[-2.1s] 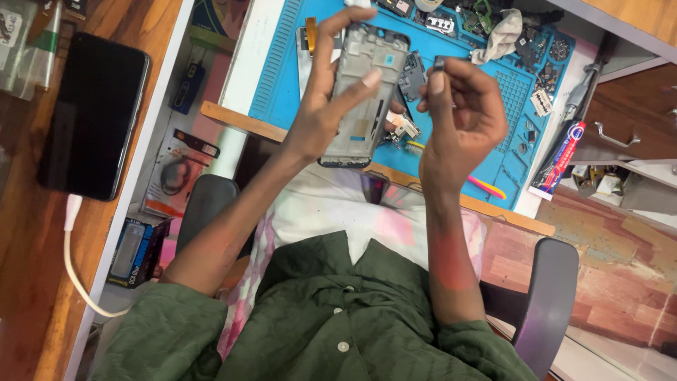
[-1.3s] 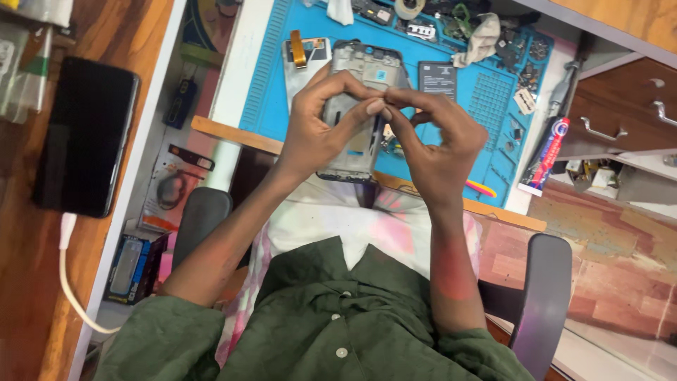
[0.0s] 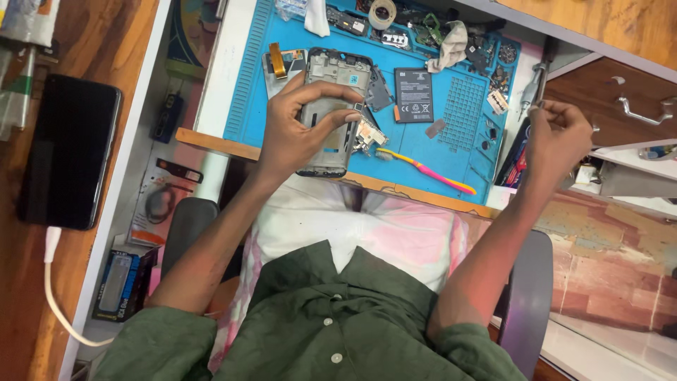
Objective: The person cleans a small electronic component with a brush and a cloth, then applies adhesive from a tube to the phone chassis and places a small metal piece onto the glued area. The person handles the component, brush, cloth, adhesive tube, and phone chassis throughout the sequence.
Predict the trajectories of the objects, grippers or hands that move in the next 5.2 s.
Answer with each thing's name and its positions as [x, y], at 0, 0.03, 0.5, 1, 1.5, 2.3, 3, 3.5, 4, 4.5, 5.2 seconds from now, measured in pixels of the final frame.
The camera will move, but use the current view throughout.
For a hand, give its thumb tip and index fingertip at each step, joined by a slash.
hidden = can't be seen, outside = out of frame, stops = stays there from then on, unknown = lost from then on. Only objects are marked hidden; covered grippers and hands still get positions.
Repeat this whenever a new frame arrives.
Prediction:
red and blue adhesive tube: [516, 155] [516, 154] hidden hidden hidden hidden [495, 109] [467, 123] [455, 149] [441, 146] [445, 147]
right hand: [538, 109]/[545, 103] [540, 108]/[545, 102] [492, 87]/[495, 75] [488, 81]/[474, 93] [474, 85]/[468, 98] [464, 96]/[490, 70] [467, 128]/[502, 112] [470, 154]/[483, 126] [474, 162]/[483, 140] [458, 156]/[476, 135] [460, 156]/[478, 136]

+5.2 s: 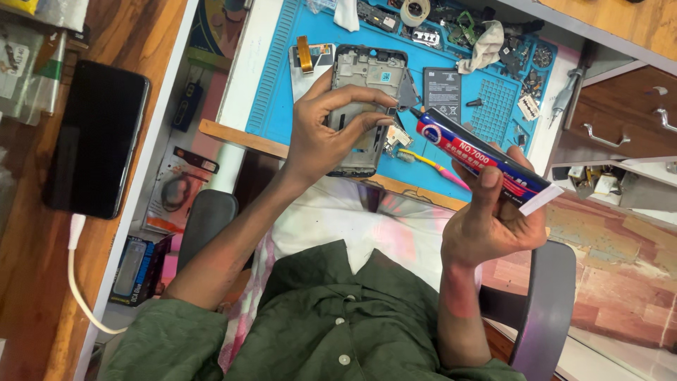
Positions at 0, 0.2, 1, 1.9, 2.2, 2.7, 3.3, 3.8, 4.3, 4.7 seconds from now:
red and blue adhesive tube: [481, 159] [479, 158] [474, 161] [482, 160] [503, 148] [463, 147] [462, 167] [458, 165] [455, 168] [461, 168]
right hand: [493, 168]/[512, 147] [490, 168]/[511, 148] [489, 170]/[510, 150] [497, 176]/[516, 152] [530, 161]/[509, 139] [493, 154]/[470, 134] [470, 176]/[488, 154] [464, 174]/[482, 154] [456, 178]/[476, 158] [465, 175]/[481, 155]

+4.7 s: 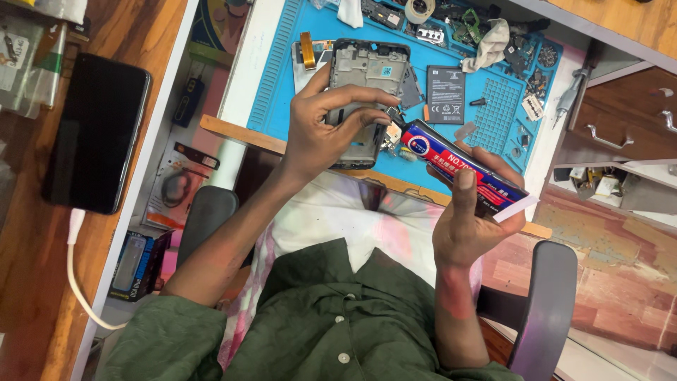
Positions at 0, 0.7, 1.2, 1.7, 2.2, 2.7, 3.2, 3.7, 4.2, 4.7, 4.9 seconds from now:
red and blue adhesive tube: [461, 166] [470, 165] [473, 164] [471, 161] [471, 161] [471, 164] [469, 164] [465, 166] [464, 167] [467, 165] [480, 163]
right hand: [466, 173]/[481, 153] [476, 173]/[491, 151] [481, 171]/[494, 150] [477, 169]/[491, 147] [477, 170]/[490, 148] [478, 170]/[492, 148] [476, 171]/[490, 149] [473, 172]/[485, 151] [472, 173]/[483, 152] [473, 171]/[486, 150] [512, 165]/[502, 141]

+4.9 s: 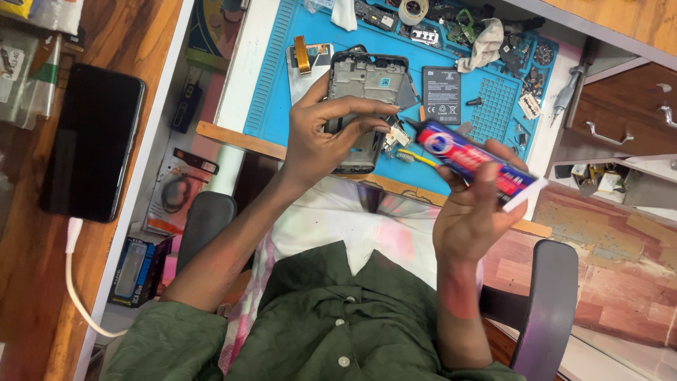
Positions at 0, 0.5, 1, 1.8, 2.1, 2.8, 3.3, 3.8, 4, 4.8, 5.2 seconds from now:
grey phone chassis: [363, 112] [355, 110] [353, 113] [375, 128] [373, 126] [374, 136] [375, 137] [372, 139] [370, 139] [364, 139] [363, 141]
red and blue adhesive tube: [475, 163] [549, 106] [504, 117] stops
small square metal piece: [390, 120] [387, 111] [378, 104] [408, 147] [410, 151] [414, 102] [415, 102] [410, 100] [406, 101] [397, 96] [395, 96]
left hand: [374, 120]/[387, 108] [379, 120]/[381, 104] [375, 115]/[374, 96] [389, 140]/[402, 132] [388, 136]/[404, 116] [401, 134]/[393, 64] [398, 134]/[399, 78] [397, 132]/[394, 70] [396, 132]/[389, 71] [388, 127]/[381, 59] [385, 128]/[382, 60]
right hand: [507, 164]/[497, 141] [556, 131]/[542, 118] [494, 132]/[515, 126] [426, 146]/[412, 155] [422, 149]/[413, 154] [425, 109]/[424, 105] [422, 110]/[424, 108] [413, 110]/[421, 98] [410, 113]/[417, 102] [402, 102]/[407, 92] [399, 104]/[403, 90]

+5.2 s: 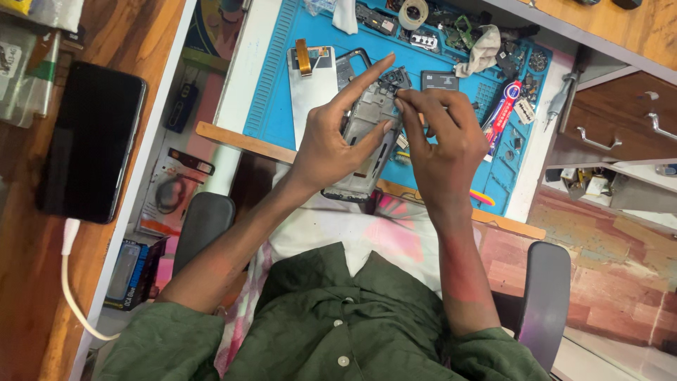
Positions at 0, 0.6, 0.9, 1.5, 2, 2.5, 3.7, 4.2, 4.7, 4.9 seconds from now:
grey phone chassis: [365, 141] [363, 134] [370, 140] [377, 143] [377, 145] [377, 144] [381, 152] [372, 141] [372, 142] [365, 133]
left hand: [387, 128]/[385, 60] [381, 115]/[372, 45] [392, 128]/[393, 65] [398, 126]/[393, 57] [402, 133]/[403, 71] [401, 131]/[402, 71] [405, 136]/[403, 73] [397, 122]/[388, 58] [387, 125]/[395, 66] [389, 114]/[379, 50]
right hand: [401, 104]/[405, 90] [425, 99]/[425, 72] [411, 105]/[413, 86] [429, 112]/[424, 94] [423, 111]/[422, 105] [425, 114]/[423, 99] [431, 115]/[425, 110] [420, 113]/[425, 97] [397, 131]/[403, 96] [396, 128]/[406, 99]

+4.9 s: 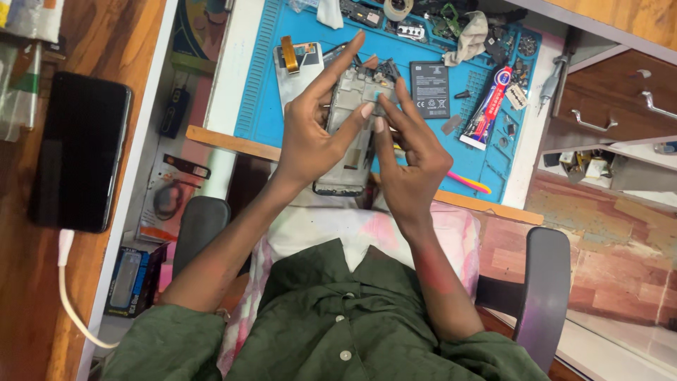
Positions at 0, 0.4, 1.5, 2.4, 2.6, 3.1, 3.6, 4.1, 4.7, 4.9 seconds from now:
grey phone chassis: [349, 130] [356, 133] [363, 152] [367, 148] [366, 149] [363, 146] [353, 124] [338, 122] [375, 148] [359, 89]
left hand: [372, 109]/[358, 46] [372, 110]/[355, 39] [387, 138]/[388, 66] [391, 134]/[388, 63] [393, 136]/[393, 68] [388, 129]/[383, 60] [343, 79]/[333, 56] [315, 64]/[319, 62] [350, 109]/[388, 132] [311, 72]/[366, 84]
right hand: [381, 123]/[390, 94] [432, 114]/[421, 107] [413, 115]/[402, 108] [415, 117]/[405, 101] [414, 115]/[403, 106] [409, 111]/[397, 97] [364, 155]/[360, 131] [364, 146]/[370, 112] [428, 84]/[418, 71] [452, 78]/[438, 67]

